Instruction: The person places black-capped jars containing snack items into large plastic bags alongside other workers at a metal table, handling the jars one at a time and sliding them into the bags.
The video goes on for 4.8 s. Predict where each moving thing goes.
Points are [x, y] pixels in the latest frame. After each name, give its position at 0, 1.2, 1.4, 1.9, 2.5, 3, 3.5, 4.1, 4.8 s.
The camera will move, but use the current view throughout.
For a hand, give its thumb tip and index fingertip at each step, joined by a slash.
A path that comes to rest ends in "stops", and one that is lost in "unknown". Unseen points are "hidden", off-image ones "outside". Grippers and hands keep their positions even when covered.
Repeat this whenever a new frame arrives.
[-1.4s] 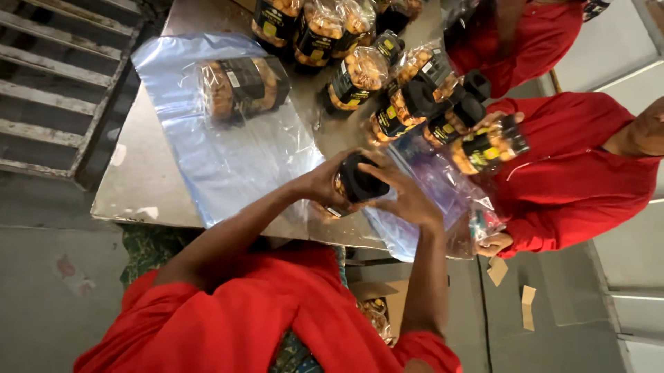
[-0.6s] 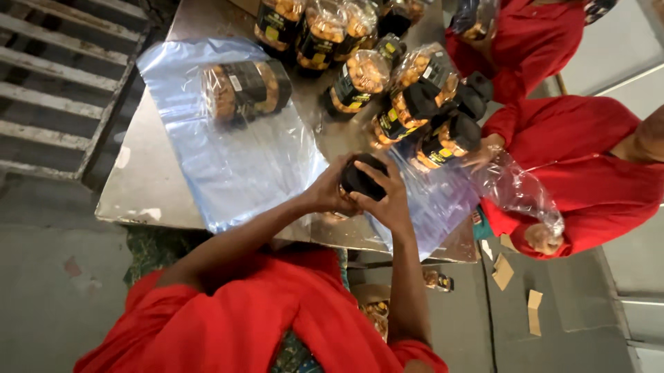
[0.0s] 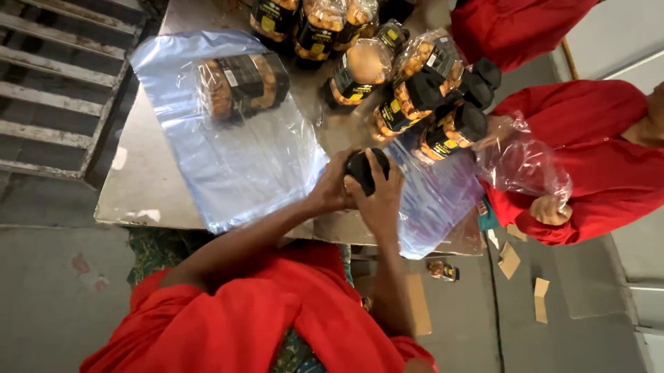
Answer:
black-capped snack jar: [362, 174] [361, 185] [361, 182] [359, 185] [361, 184] [359, 186] [353, 184] [359, 256] [345, 251]
left hand: [364, 203]/[357, 149] [364, 210]/[357, 156] [360, 209]/[358, 155] [354, 212]/[359, 150] [360, 208]/[352, 151] [343, 207]/[337, 150] [293, 238]/[293, 228] [293, 229]/[301, 215] [275, 230]/[280, 217]
right hand: [347, 184]/[369, 151] [345, 204]/[367, 166] [364, 200]/[378, 160] [378, 207]/[401, 174] [349, 195]/[379, 169] [418, 204]/[413, 182] [339, 209]/[360, 182] [389, 269]/[359, 244] [370, 257]/[353, 237]

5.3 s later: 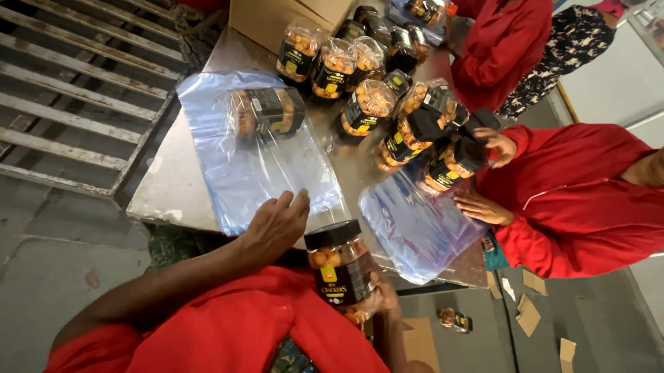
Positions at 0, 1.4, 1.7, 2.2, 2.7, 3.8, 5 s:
black-capped snack jar: [343, 271] [319, 179] [292, 162] [280, 122] stops
black-capped snack jar: [366, 110] [366, 110] [366, 110] [366, 110] [368, 118] [367, 195] [370, 194]
clear plastic bag: [275, 153] [293, 157] [287, 162] [280, 147] [277, 150] [284, 123] [284, 123]
left hand: [296, 218]/[300, 208] [313, 250]/[330, 227] [312, 261]/[335, 235] [299, 235]/[320, 214] [311, 251]/[331, 229] [362, 224]/[364, 170] [375, 223]/[364, 170]
right hand: [373, 275]/[349, 245] [334, 183]/[309, 181] [303, 168]/[307, 156] [301, 183]/[306, 166] [372, 119]/[399, 103] [383, 225]/[404, 180] [356, 198]/[383, 179]

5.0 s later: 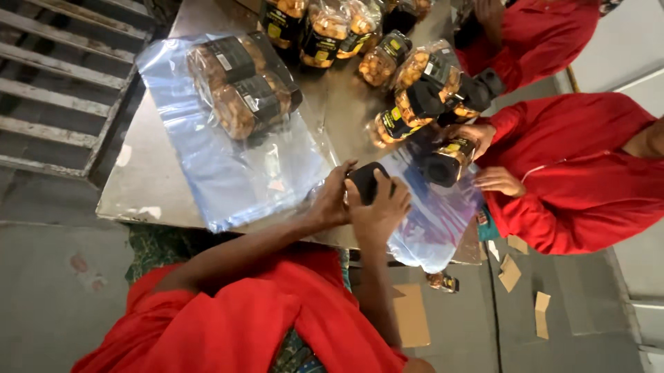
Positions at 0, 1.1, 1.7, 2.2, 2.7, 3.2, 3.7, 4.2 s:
black-capped snack jar: [362, 188] [364, 192] [355, 200] [361, 196] [361, 195] stops
left hand: [367, 215]/[355, 159] [361, 224]/[351, 156] [347, 225]/[368, 165] [353, 230]/[362, 173] [357, 228]/[359, 172] [362, 224]/[358, 172] [361, 221]/[356, 172] [353, 220]/[359, 161]
right hand: [346, 191]/[376, 169] [352, 212]/[366, 175] [358, 230]/[355, 181] [354, 233]/[361, 183] [348, 225]/[365, 180] [346, 222]/[366, 178] [343, 218]/[365, 174] [410, 201]/[401, 176]

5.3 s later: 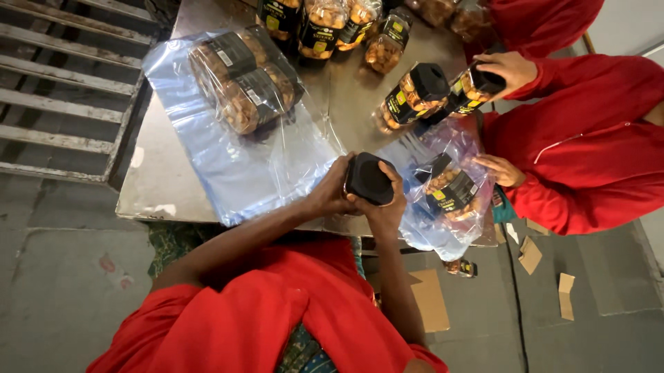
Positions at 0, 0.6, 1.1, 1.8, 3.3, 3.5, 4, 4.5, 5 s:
black-capped snack jar: [259, 98] [259, 98] [259, 98] [259, 98] [259, 98] [259, 98] [258, 93] [307, 68] [466, 4]
black-capped snack jar: [365, 182] [369, 182] [361, 188] [342, 235] [283, 136] [283, 136] [281, 126] [344, 74] hidden
black-capped snack jar: [230, 57] [230, 57] [230, 57] [230, 57] [230, 57] [230, 57] [232, 59] [267, 64] hidden
clear plastic bag: [262, 110] [262, 110] [262, 110] [260, 117] [266, 121] [265, 119] [264, 105] [315, 67] outside
left hand: [363, 206]/[359, 155] [355, 216]/[354, 161] [294, 204]/[297, 184] [299, 190]/[305, 172] [310, 215]/[336, 191] [283, 202]/[313, 176] [279, 166]/[290, 160] [267, 162]/[257, 131] [252, 171]/[226, 138]
right hand: [349, 196]/[380, 164] [393, 199]/[405, 169] [363, 203]/[371, 185] [366, 233]/[350, 221] [306, 166]/[314, 144] [344, 178]/[347, 161] [285, 173]/[300, 121] [344, 101]/[374, 57] [462, 29]/outside

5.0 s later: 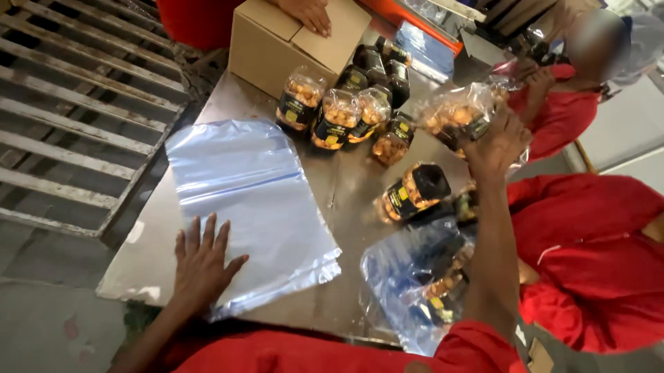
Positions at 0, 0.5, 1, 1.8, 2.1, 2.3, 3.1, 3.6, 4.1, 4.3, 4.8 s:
black-capped snack jar: [393, 139] [393, 139] [384, 142] [357, 237] [357, 287] [362, 282] [375, 289] [376, 286] [358, 300] [359, 302] [369, 297]
clear plastic bag: [467, 117] [437, 130] [433, 140] stops
left hand: [246, 257]/[225, 222] [243, 262]/[224, 225] [244, 257]/[225, 222] [274, 270]/[262, 230] [353, 306]/[354, 233] [368, 308]/[360, 229] [374, 309]/[364, 247] [377, 314]/[365, 248] [350, 325]/[373, 265] [354, 331]/[370, 265] [369, 326]/[366, 265]
right hand: [459, 135]/[501, 106] [411, 129]/[427, 105] [373, 145]/[392, 138] [376, 256]/[370, 238] [369, 279]/[362, 259] [389, 287]/[380, 261] [352, 291]/[392, 260] [356, 289]/[385, 261] [356, 330]/[359, 270] [353, 331]/[362, 277] [350, 324]/[370, 274]

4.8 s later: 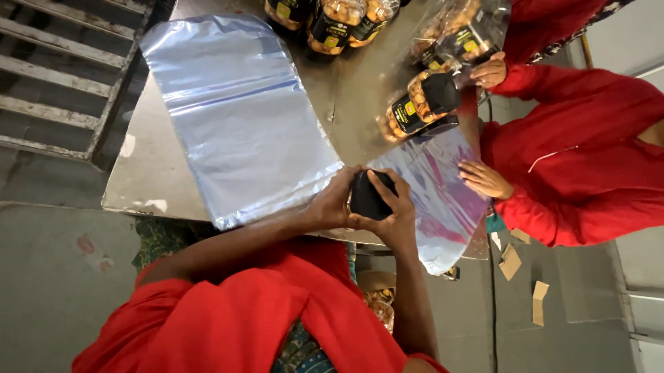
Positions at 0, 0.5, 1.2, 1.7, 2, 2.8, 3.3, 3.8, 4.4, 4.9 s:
black-capped snack jar: [369, 196] [369, 192] [368, 193] [372, 190] [373, 191] [364, 192] [361, 200] [359, 205] [303, 208] [318, 188]
left hand: [368, 223]/[366, 169] [367, 219]/[363, 166] [366, 222]/[368, 161] [366, 219]/[364, 160] [367, 221]/[368, 164] [297, 193]/[301, 172] [255, 201]/[250, 190] [250, 188]/[247, 186] [248, 178]/[251, 175] [233, 189]/[242, 163]
right hand: [350, 219]/[371, 174] [350, 211]/[372, 170] [405, 218]/[399, 192] [356, 206]/[386, 173] [354, 206]/[387, 176] [404, 216]/[411, 194] [348, 228]/[363, 200] [348, 226]/[357, 202] [306, 242]/[323, 193] [313, 219]/[333, 168]

